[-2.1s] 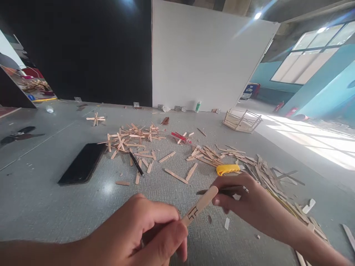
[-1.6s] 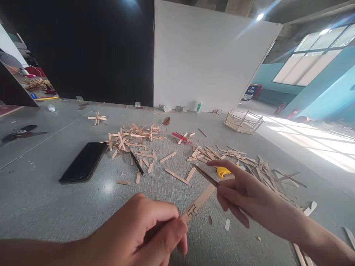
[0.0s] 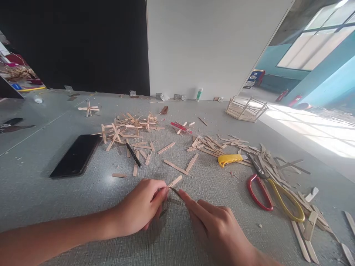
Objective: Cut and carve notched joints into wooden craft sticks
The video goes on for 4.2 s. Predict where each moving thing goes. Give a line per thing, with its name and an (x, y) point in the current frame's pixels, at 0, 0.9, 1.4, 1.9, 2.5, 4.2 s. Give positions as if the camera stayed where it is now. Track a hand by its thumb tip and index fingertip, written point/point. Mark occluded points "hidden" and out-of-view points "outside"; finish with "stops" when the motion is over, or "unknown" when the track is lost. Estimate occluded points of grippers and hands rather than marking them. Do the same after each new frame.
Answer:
wooden craft stick with black notch markings: (171, 185) (180, 203) (179, 204) (176, 204) (177, 203) (186, 200)
slim yellow craft knife: (183, 198) (185, 211) (182, 205) (182, 209) (182, 212) hidden
left hand: (172, 188)/(163, 208) (182, 209)/(170, 227) (179, 215)/(168, 230) (176, 215)/(167, 231) (178, 212)/(168, 228) (185, 208)/(179, 228)
right hand: (196, 210)/(180, 193) (212, 235)/(186, 211) (219, 230)/(200, 229) unknown

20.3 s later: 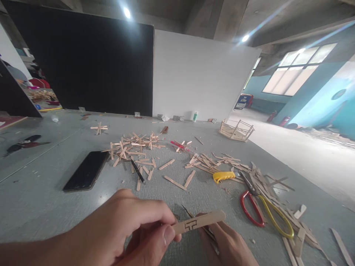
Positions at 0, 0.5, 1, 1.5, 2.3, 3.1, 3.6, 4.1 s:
wooden craft stick with black notch markings: hidden hidden (195, 232) (182, 226) (182, 227) (181, 224) (181, 225) (183, 219)
slim yellow craft knife: (206, 231) (208, 232) (210, 204) (191, 223) (188, 227) (186, 224) (195, 234) (196, 232)
right hand: (204, 227)/(195, 222) (202, 226)/(196, 226) (214, 211)/(215, 217) (213, 231)/(189, 217) (214, 239)/(189, 225) (215, 241)/(190, 221) (198, 245)/(185, 225) (204, 247)/(189, 223)

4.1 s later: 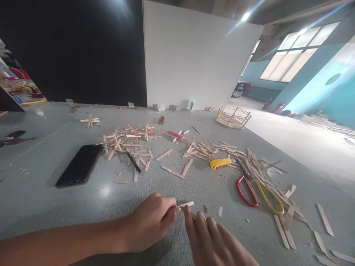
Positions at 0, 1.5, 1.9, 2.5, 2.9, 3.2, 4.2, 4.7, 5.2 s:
wooden craft stick with black notch markings: (181, 206) hidden (190, 202) (177, 205) (177, 206) (178, 189) (185, 188) hidden hidden
slim yellow craft knife: (194, 216) (192, 192) (193, 192) (186, 212) (190, 202) (202, 183) hidden hidden hidden
right hand: (202, 229)/(187, 209) (210, 207)/(194, 193) (211, 205)/(195, 190) (210, 224)/(189, 207) (214, 216)/(192, 196) (224, 200)/(203, 180) (209, 202)/(198, 185) (211, 206)/(199, 185) (212, 205)/(197, 185)

